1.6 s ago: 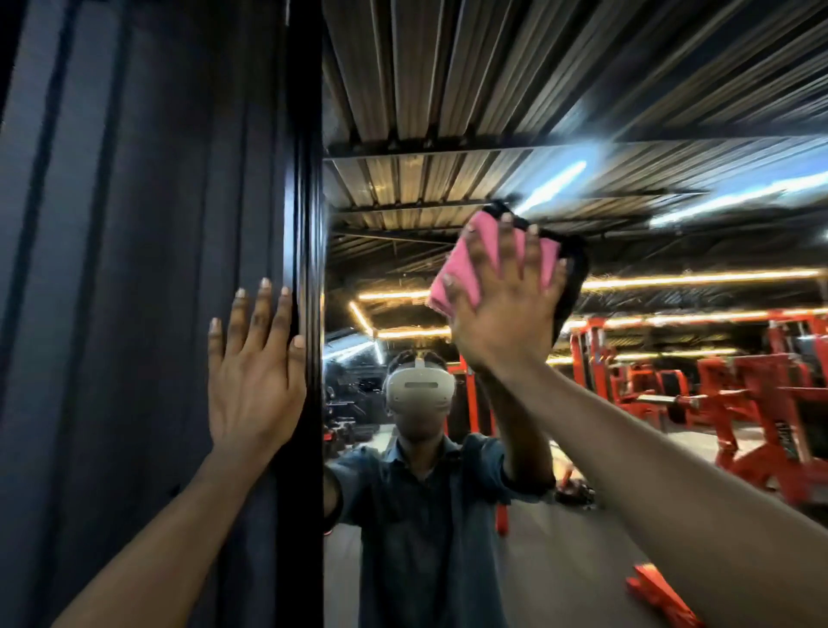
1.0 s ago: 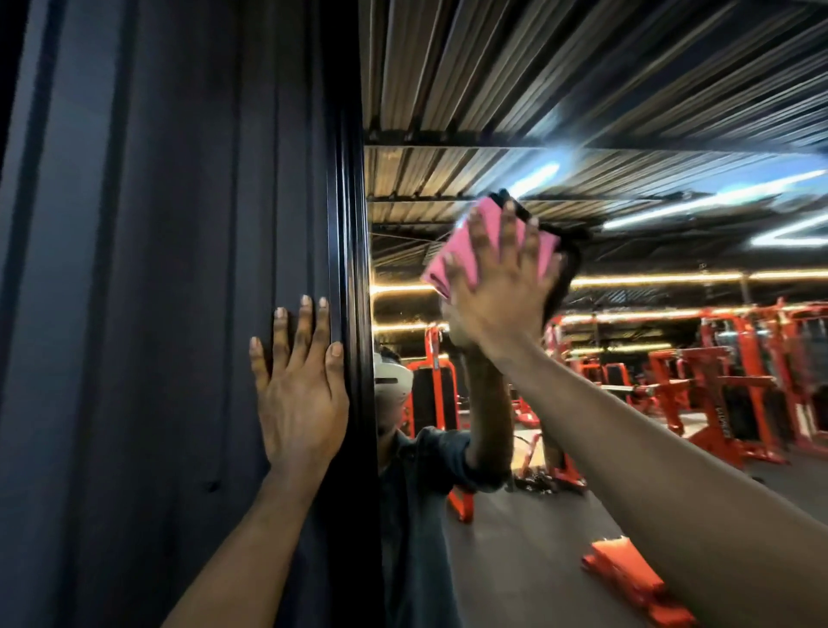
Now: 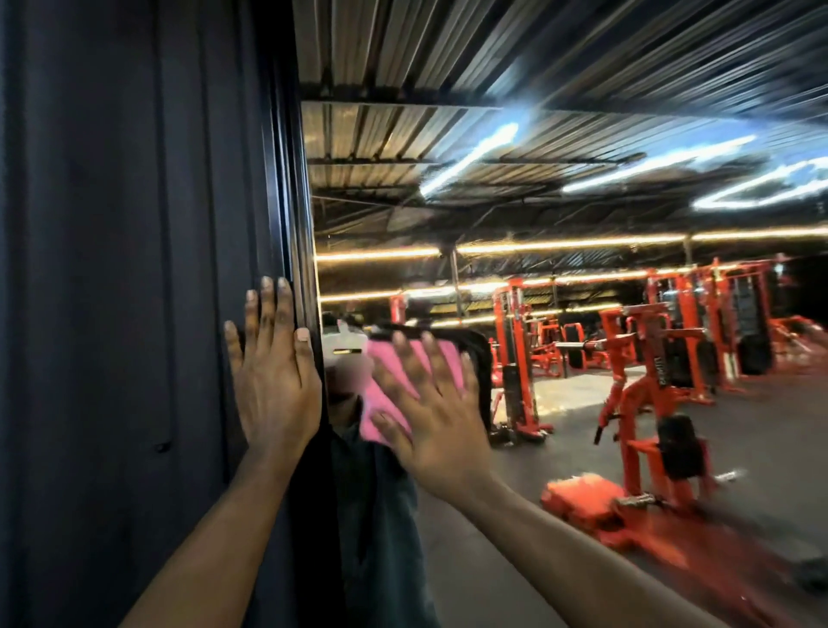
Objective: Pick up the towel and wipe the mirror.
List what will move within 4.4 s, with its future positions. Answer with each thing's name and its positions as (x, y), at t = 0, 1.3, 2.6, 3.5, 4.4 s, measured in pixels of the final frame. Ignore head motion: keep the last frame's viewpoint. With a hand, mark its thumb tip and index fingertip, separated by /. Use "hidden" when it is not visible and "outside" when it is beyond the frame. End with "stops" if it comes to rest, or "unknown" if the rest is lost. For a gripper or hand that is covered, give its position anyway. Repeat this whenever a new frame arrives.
pink towel with black trim: (422, 386) (512, 326) outside outside outside
left hand: (292, 331)/(271, 283) (302, 339)/(288, 291) (774, 509)/(731, 475) outside outside
right hand: (382, 409)/(384, 353) (474, 335)/(493, 287) outside outside outside

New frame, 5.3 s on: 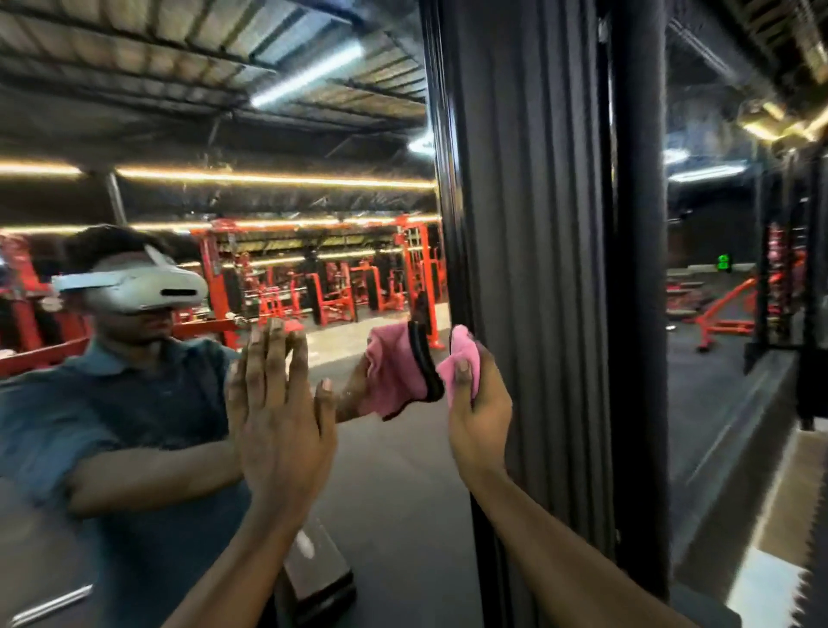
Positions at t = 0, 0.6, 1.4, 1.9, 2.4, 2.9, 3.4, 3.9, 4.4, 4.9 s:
pink towel with black trim: (462, 365) (438, 403) (406, 249) (394, 446) (358, 469) (312, 303) (288, 332) (239, 484) (184, 610) (143, 417)
left hand: (317, 385)/(289, 337) (314, 389)/(286, 339) (234, 417)/(197, 369) (225, 429)/(196, 376) (220, 429)/(195, 375) (88, 473)/(42, 415) (89, 476)/(48, 418) (76, 481)/(36, 418) outside outside
right hand: (465, 360)/(464, 338) (417, 399)/(442, 368) (380, 242)/(404, 214) (361, 463)/(378, 412) (320, 498)/(326, 443) (250, 315)/(282, 258) (232, 348)/(262, 286) (185, 537)/(168, 468) outside/(108, 605) (68, 449)/(91, 371)

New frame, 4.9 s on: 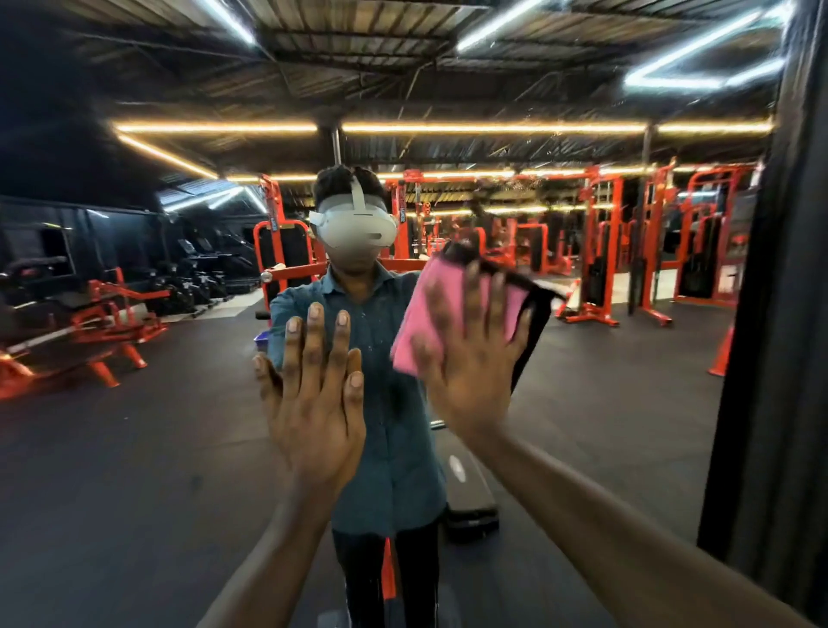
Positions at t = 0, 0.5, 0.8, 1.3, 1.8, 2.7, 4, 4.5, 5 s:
pink towel with black trim: (472, 317) (568, 208) (441, 372) (445, 249) (496, 302) (420, 263) (373, 279) (292, 402) (182, 465)
left hand: (346, 368)/(330, 317) (346, 371)/(333, 319) (340, 373)/(331, 320) (276, 394)/(255, 340) (280, 396)/(257, 342) (204, 397)/(175, 345) (181, 409)/(172, 353) (53, 446)/(31, 389) outside
right hand: (424, 330)/(442, 275) (535, 182)/(581, 148) (406, 403)/(395, 350) (393, 260)/(419, 202) (455, 304)/(483, 255) (364, 252)/(415, 208) (319, 275)/(361, 225) (242, 420)/(258, 361) (130, 488)/(135, 427)

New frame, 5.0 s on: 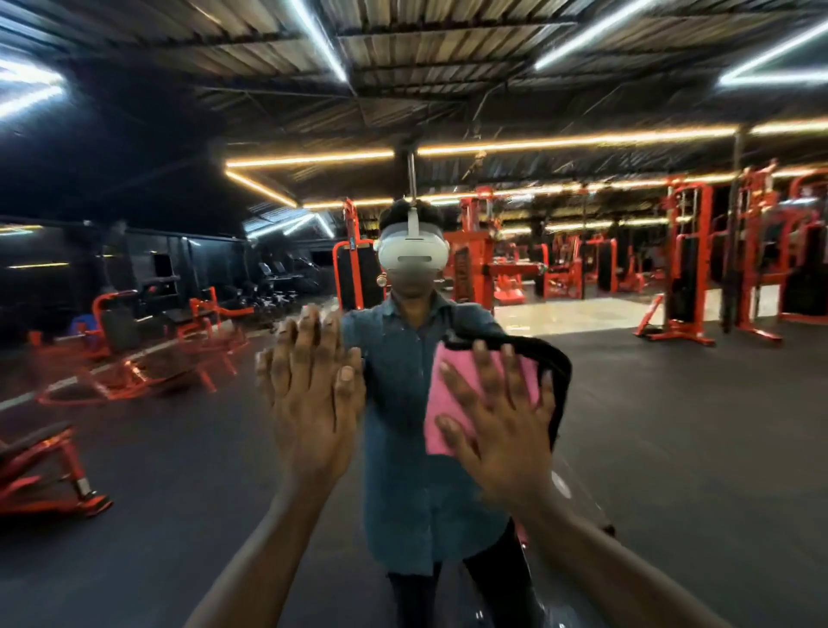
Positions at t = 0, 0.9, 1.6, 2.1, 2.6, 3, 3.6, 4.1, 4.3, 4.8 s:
pink towel with black trim: (494, 395) (439, 261) (407, 257) (276, 390) (143, 431) (125, 367) (52, 409) (22, 339) (35, 431) outside
left hand: (337, 366)/(322, 317) (210, 390)/(203, 342) (194, 400)/(195, 349) (75, 435)/(75, 387) (23, 431)/(32, 384) outside outside outside stops
right hand: (445, 414)/(451, 359) (388, 257)/(433, 211) (356, 245)/(407, 202) (232, 407)/(239, 348) (104, 475)/(77, 422) (77, 382)/(90, 322) (20, 433)/outside outside (8, 462)/outside outside

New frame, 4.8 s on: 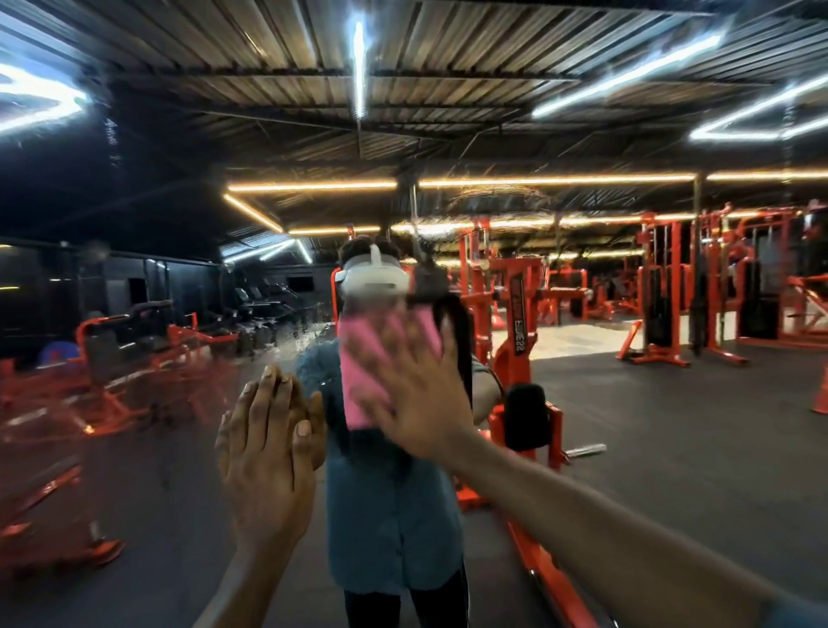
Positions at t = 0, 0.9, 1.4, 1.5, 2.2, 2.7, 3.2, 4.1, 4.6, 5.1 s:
pink towel with black trim: (401, 363) (407, 432) (279, 437) (324, 460) (327, 522) (351, 486) (374, 395) (354, 395) (215, 442) (110, 327)
left hand: (294, 425)/(283, 382) (219, 431)/(212, 381) (156, 430)/(151, 380) (157, 428)/(147, 379) (279, 467)/(269, 453) (321, 421)/(309, 410) (246, 348)/(244, 340) (99, 397)/(86, 356) (14, 416)/(10, 372) outside
right hand: (361, 383)/(356, 324) (366, 448)/(382, 394) (228, 482)/(231, 409) (280, 498)/(274, 442) (353, 429)/(333, 431) (414, 450)/(419, 439) (348, 391)/(420, 368) (297, 414)/(323, 356) (161, 477)/(166, 412) (41, 361)/(57, 287)

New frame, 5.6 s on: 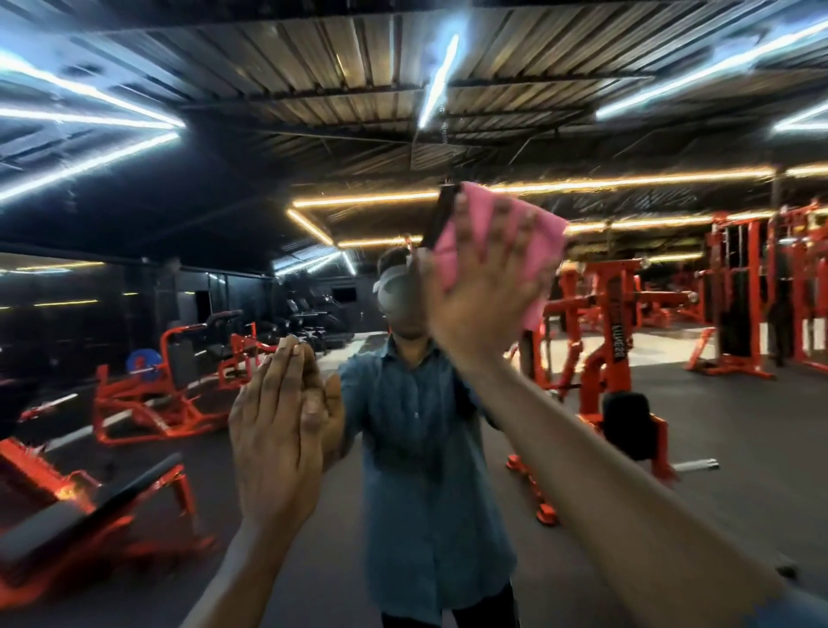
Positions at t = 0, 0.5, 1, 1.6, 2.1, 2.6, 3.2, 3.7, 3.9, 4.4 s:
pink towel with black trim: (498, 253) (462, 347) (358, 400) (334, 437) (199, 469) (142, 447) (64, 442) outside outside outside
left hand: (306, 397)/(297, 348) (196, 406)/(192, 358) (164, 408)/(169, 359) (127, 406)/(138, 356) (3, 415)/(14, 370) outside outside outside outside outside
right hand: (425, 250)/(477, 201) (402, 349)/(444, 296) (304, 426)/(320, 359) (284, 469)/(295, 403) (165, 527)/(131, 472) (105, 501)/(79, 439) (25, 504)/outside outside outside outside

